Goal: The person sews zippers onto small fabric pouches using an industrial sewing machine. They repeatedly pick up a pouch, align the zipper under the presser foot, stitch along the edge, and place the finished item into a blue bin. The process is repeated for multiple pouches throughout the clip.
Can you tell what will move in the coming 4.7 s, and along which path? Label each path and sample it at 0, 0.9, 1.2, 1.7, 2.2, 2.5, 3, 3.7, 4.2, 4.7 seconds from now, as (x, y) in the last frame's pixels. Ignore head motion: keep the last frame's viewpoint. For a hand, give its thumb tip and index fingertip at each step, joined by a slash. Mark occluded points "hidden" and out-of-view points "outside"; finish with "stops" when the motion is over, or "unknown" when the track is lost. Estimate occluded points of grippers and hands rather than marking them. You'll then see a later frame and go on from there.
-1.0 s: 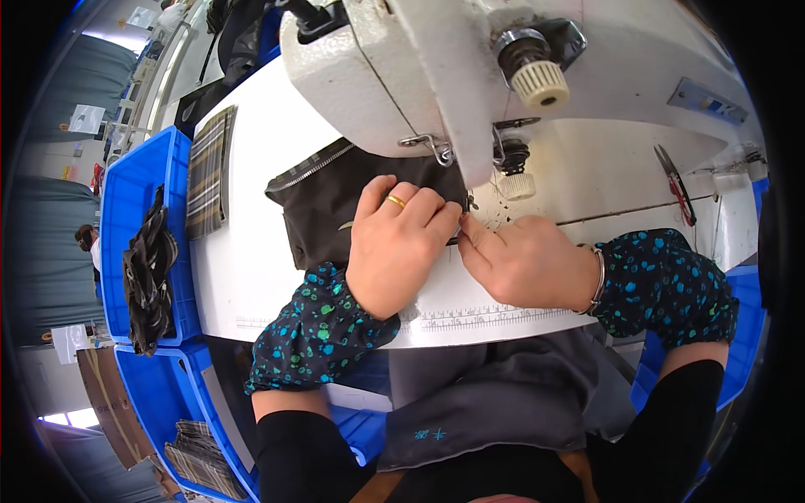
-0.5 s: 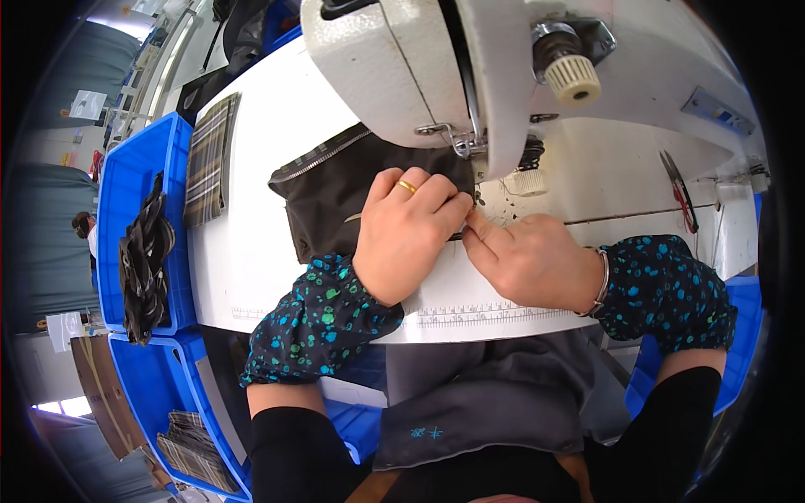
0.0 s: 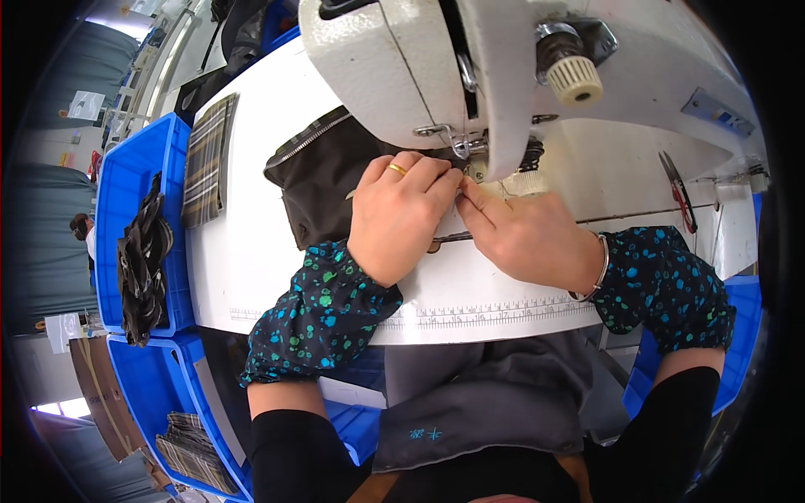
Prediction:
dark zippered fabric pouch: (352, 176) (361, 190) (391, 250) (392, 247) (392, 251) (391, 244) (398, 246) (393, 250) (400, 246) (405, 246)
left hand: (440, 194)/(454, 171) (416, 176)/(436, 157) (430, 188)/(435, 174) (428, 186)/(439, 165) (433, 190)/(443, 169) (436, 209)/(451, 180) (446, 214)/(450, 181) (355, 240)/(340, 190) (453, 289)/(466, 251) (464, 291)/(477, 253)
right hand: (485, 224)/(470, 197) (474, 233)/(466, 208) (468, 243)/(459, 223) (472, 247)/(461, 224) (478, 226)/(463, 206) (473, 248)/(460, 226) (480, 242)/(473, 222) (478, 269)/(471, 241) (487, 317)/(495, 295) (495, 331)/(494, 298)

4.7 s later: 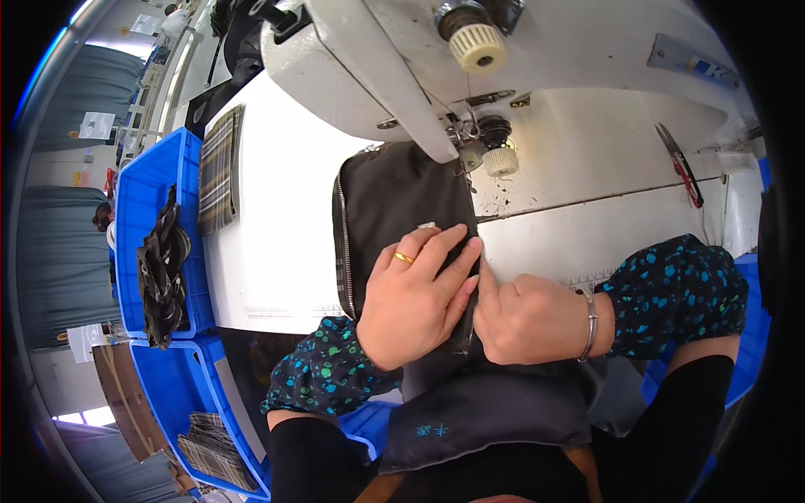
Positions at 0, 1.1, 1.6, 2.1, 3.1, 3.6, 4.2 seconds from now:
dark zippered fabric pouch: (405, 239) (391, 177) (393, 175) (393, 166) (385, 147) (383, 149) (363, 132)
left hand: (465, 280)/(475, 242) (433, 248)/(445, 198) (428, 259)/(455, 221) (436, 237)/(461, 196) (428, 207)/(444, 179) (435, 222)/(446, 195) (425, 173)/(436, 152)
right hand: (499, 320)/(496, 286) (480, 247)/(468, 229) (486, 259)/(480, 244) (488, 233)/(481, 216) (486, 207)/(477, 194) (487, 213)/(487, 204) (487, 191)/(491, 191)

